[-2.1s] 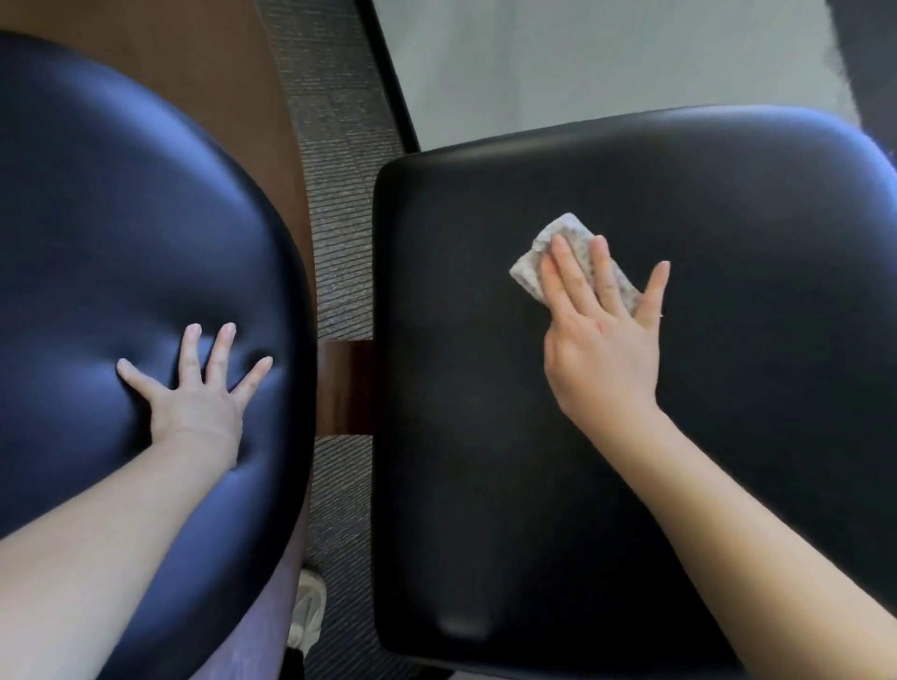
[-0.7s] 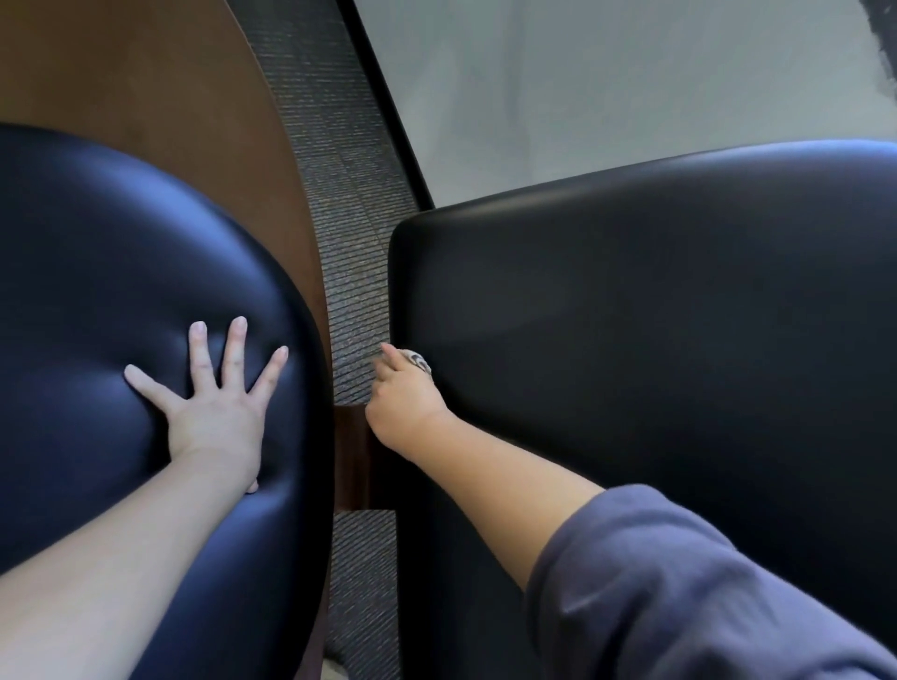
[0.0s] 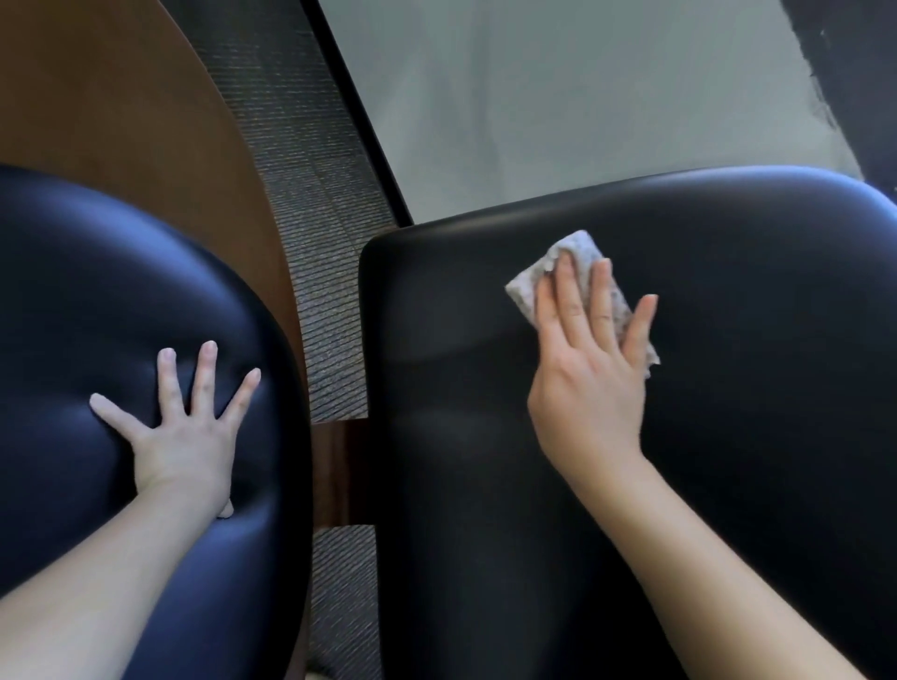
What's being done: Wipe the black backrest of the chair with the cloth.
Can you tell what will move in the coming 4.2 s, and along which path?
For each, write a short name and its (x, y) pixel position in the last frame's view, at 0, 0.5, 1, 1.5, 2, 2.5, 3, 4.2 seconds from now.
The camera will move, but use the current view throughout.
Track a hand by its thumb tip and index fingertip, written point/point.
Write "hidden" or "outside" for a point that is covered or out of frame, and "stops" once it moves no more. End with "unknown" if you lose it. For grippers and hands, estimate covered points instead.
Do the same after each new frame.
small gray patterned cloth: (572, 290) (484, 285) (381, 314) (375, 300) (407, 219) (547, 188) (573, 182) (387, 408)
left hand: (243, 520)/(241, 362) (248, 471)/(258, 320) (242, 471)/(254, 321) (235, 473)/(252, 323) (239, 473)/(249, 324) (233, 476)/(246, 320) (240, 472)/(244, 320) (267, 487)/(230, 386)
right hand: (573, 349)/(562, 268) (482, 332)/(466, 266) (361, 368)/(349, 319) (352, 340)/(372, 319) (412, 210)/(427, 224) (567, 197)/(583, 204) (588, 170)/(612, 194) (370, 464)/(382, 447)

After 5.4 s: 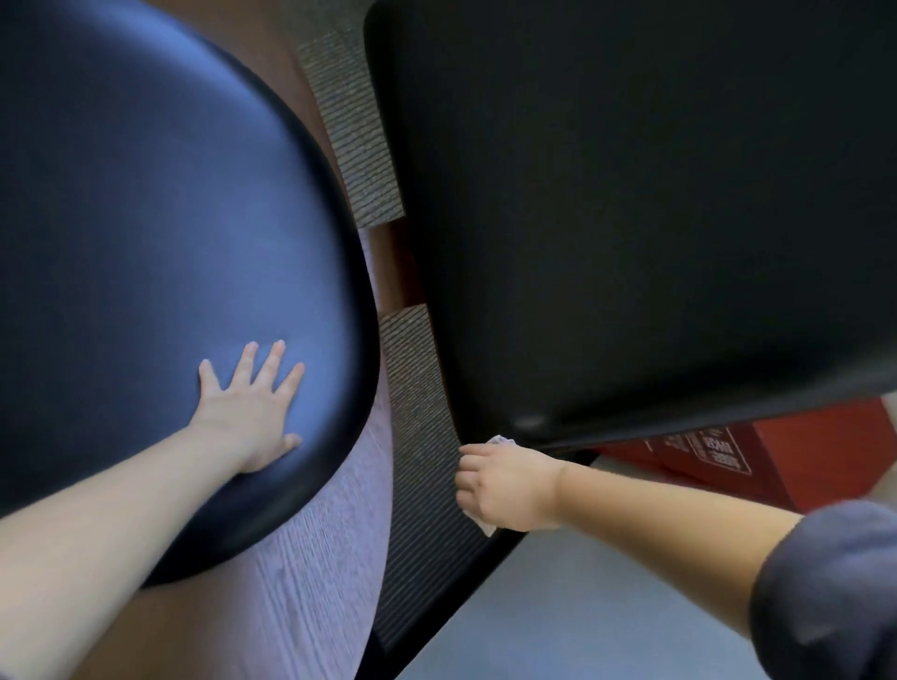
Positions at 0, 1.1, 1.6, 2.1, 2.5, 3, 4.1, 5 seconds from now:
small gray patterned cloth: (491, 480) (491, 449) (620, 396) (792, 354) outside hidden hidden outside
left hand: (307, 431)/(297, 358) (557, 369)/(487, 318) (640, 344)/(580, 274) (755, 264)/(741, 147) (782, 140)/outside (774, 133)/outside (639, 151)/outside (493, 221)/(504, 112)
right hand: (481, 501)/(487, 496) (518, 448)/(520, 451) (707, 402)/(641, 366) outside/(874, 335) outside outside outside outside

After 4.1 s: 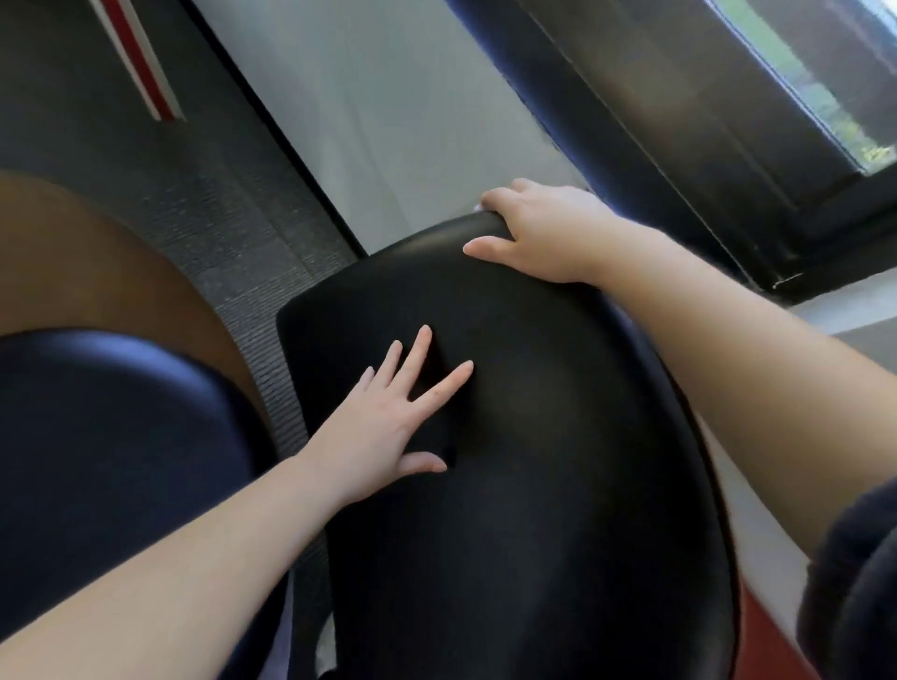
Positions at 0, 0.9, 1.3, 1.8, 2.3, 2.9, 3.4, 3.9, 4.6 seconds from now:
small gray patterned cloth: hidden (370, 242) (332, 262) (296, 280) (285, 327) (303, 388) (293, 366) (322, 311) (501, 238)
left hand: (448, 466)/(468, 362) (367, 486)/(364, 406) (361, 493)/(348, 421) (355, 546)/(343, 465) (355, 552)/(343, 469) (351, 567)/(340, 485) (353, 567)/(345, 479) (382, 562)/(394, 464) (431, 525)/(473, 435)
right hand: (463, 238)/(481, 201) (300, 312)/(340, 285) (275, 332)/(308, 304) (273, 361)/(294, 325) (290, 405)/(296, 361) (301, 456)/(313, 425) (297, 418)/(286, 391) (331, 358)/(305, 318) (480, 297)/(476, 229)

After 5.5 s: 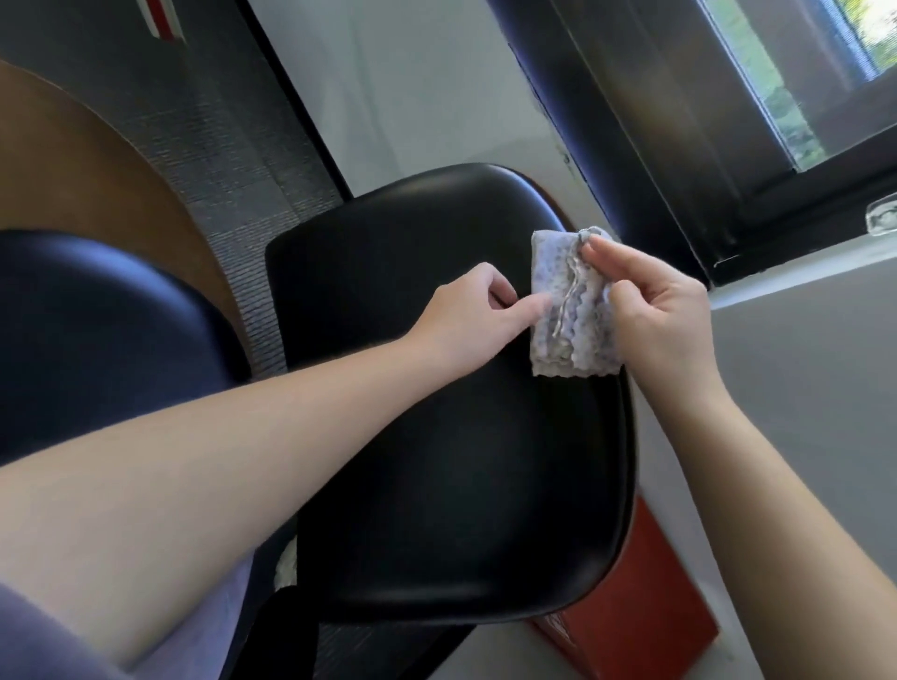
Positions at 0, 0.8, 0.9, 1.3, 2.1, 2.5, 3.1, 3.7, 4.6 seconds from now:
small gray patterned cloth: (575, 303) (543, 227) (543, 215) (568, 248) (609, 497) (588, 421) (501, 204) (542, 433) (548, 485)
left hand: (550, 292)/(518, 303) (519, 264)/(547, 203) (503, 244)/(539, 188) (564, 270)/(564, 224) (575, 507)/(632, 477) (541, 403)/(593, 384) (460, 216)/(501, 156) (513, 441)/(512, 449) (537, 491)/(559, 471)
right hand: (615, 290)/(587, 241) (572, 264)/(584, 209) (575, 263)/(599, 215) (617, 284)/(591, 264) (669, 394)/(643, 378) (658, 319)/(634, 296) (606, 318)/(604, 278) (621, 326)/(603, 292) (622, 333)/(607, 291)

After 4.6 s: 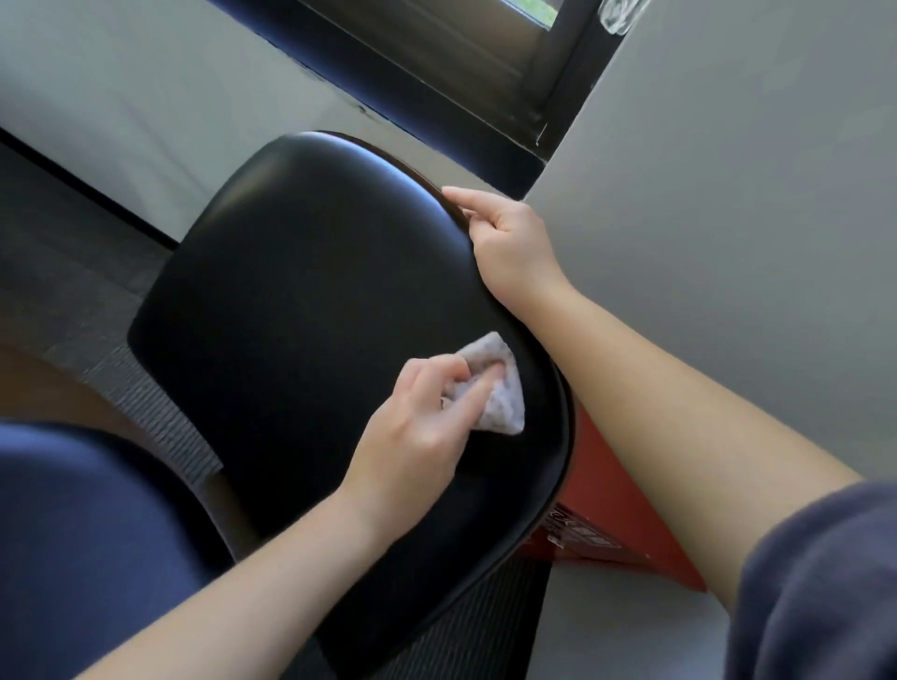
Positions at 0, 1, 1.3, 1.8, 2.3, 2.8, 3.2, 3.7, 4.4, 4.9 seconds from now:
small gray patterned cloth: (484, 386) (444, 379) (439, 447) (247, 316) (421, 471) (237, 369) (395, 507) (238, 420) (401, 563) (184, 589)
left hand: (475, 396)/(488, 369) (439, 388)/(450, 373) (419, 444)/(452, 422) (245, 313)/(245, 325) (395, 484)/(426, 452) (230, 374)/(224, 364) (368, 513)/(398, 478) (221, 419)/(199, 381) (367, 587)/(412, 545) (172, 574)/(171, 545)
right hand: (476, 219)/(446, 192) (482, 222)/(447, 195) (479, 218)/(444, 193) (479, 216)/(444, 193) (432, 233)/(445, 184) (394, 314)/(417, 233) (393, 316)/(413, 232) (396, 313)/(413, 232) (399, 314)/(414, 235) (253, 545)/(260, 503)

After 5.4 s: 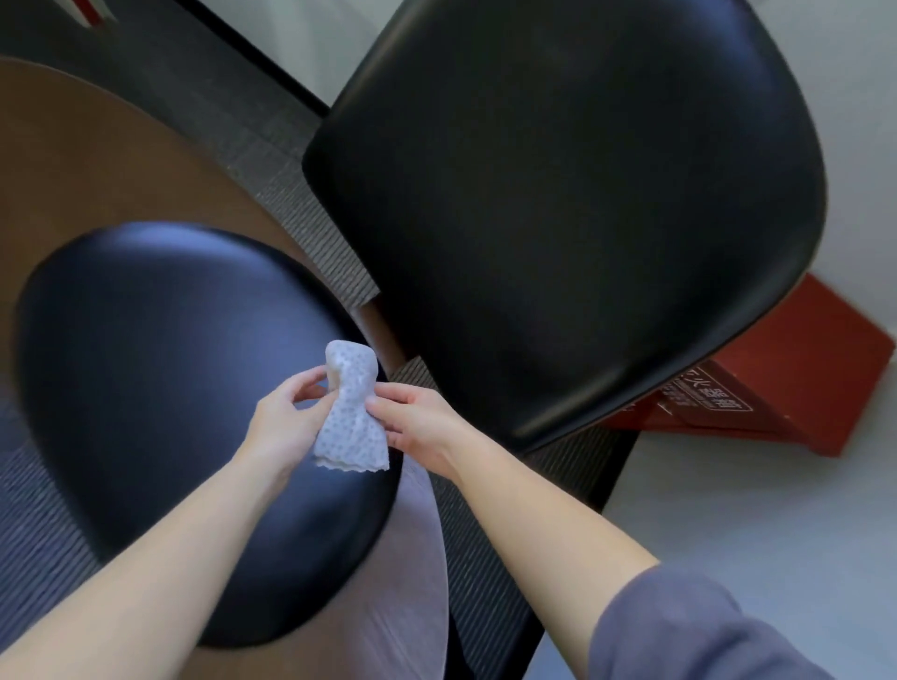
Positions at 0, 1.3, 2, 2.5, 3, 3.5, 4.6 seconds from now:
small gray patterned cloth: (350, 408) (402, 505) (226, 663) outside outside outside outside
left hand: (349, 386)/(336, 370) (230, 598)/(268, 496) (155, 587)/(198, 515) (168, 592)/(205, 524) (175, 621)/(229, 558) (173, 665)/(235, 594) outside
right hand: (364, 403)/(358, 394) (409, 529)/(406, 511) outside outside/(294, 677) outside outside outside

